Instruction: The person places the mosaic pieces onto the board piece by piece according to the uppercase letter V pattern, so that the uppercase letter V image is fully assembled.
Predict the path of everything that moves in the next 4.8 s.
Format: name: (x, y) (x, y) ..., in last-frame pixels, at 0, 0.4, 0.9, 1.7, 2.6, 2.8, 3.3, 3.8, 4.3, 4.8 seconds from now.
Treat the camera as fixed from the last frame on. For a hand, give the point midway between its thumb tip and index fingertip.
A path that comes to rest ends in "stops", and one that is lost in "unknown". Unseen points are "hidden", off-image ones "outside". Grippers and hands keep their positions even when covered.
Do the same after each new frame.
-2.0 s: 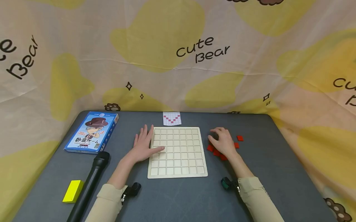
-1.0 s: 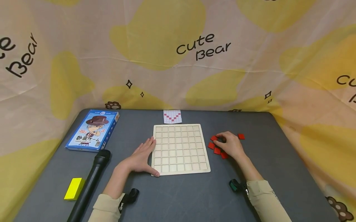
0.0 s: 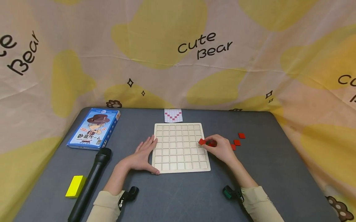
red square mosaic tile: (202, 142) (188, 152) (182, 157) stops
red square mosaic tile: (212, 144) (212, 144) (212, 144) (212, 144) (211, 144) (212, 144) (209, 143) (193, 145) (177, 150) (173, 151)
right hand: (202, 144) (188, 154) (182, 158) (190, 154) (212, 146) (212, 145) (209, 145) (193, 148) (177, 152) (173, 151)

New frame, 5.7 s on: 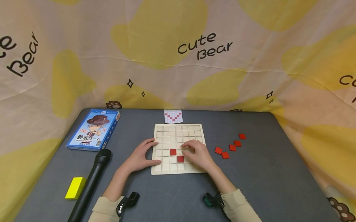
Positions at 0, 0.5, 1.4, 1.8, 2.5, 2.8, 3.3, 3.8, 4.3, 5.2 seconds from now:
red square mosaic tile: (219, 150) (219, 150) (218, 150) (214, 148) (195, 146) (186, 146) (171, 146) (166, 145) stops
right hand: (180, 150) (201, 150) (217, 152) (213, 150) (194, 148) (184, 147) (168, 147) (165, 146) (166, 147) (202, 148)

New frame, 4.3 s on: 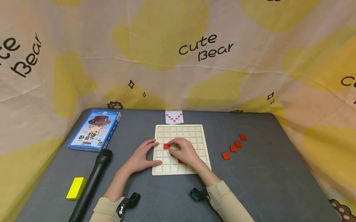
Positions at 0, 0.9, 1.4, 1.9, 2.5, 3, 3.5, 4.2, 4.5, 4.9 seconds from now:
red square mosaic tile: (226, 156) hidden hidden (226, 155) (225, 154) (216, 150) (202, 147) (184, 145) (178, 143) (165, 140)
right hand: (166, 147) (203, 149) (219, 154) (222, 155) (223, 155) (214, 151) (200, 148) (181, 146) (175, 144) (163, 141)

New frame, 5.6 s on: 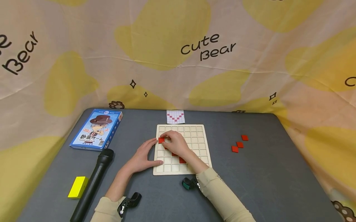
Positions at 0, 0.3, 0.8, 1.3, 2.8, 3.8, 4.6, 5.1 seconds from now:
red square mosaic tile: (235, 149) (235, 149) (235, 149) (235, 149) (235, 149) (223, 147) (199, 148) (191, 150)
right hand: (160, 140) (159, 140) (166, 138) (188, 137) (232, 149) (220, 148) (195, 148) (187, 152)

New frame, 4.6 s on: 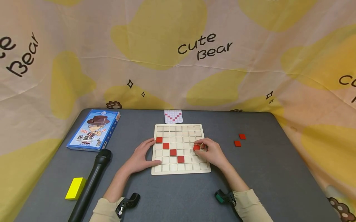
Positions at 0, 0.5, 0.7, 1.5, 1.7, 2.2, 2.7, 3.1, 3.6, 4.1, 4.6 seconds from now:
red square mosaic tile: (197, 147) (189, 150) stops
red square mosaic tile: (238, 144) (238, 144) (238, 144) (238, 144) (238, 144) (238, 143) (238, 143) (237, 143) (233, 143) (222, 142) (207, 142)
right hand: (193, 148) (185, 151) (184, 151) (197, 147) (205, 146) (222, 145) (234, 143) (236, 144) (232, 144) (220, 143) (205, 143)

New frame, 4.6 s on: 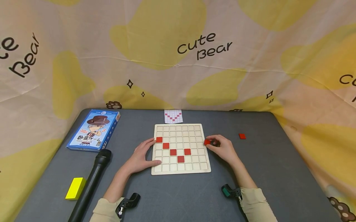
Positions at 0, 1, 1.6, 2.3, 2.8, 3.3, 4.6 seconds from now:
red square mosaic tile: (207, 142) (194, 145) stops
right hand: (205, 143) (192, 145) (198, 142) (228, 136) (240, 136) (240, 137) unknown

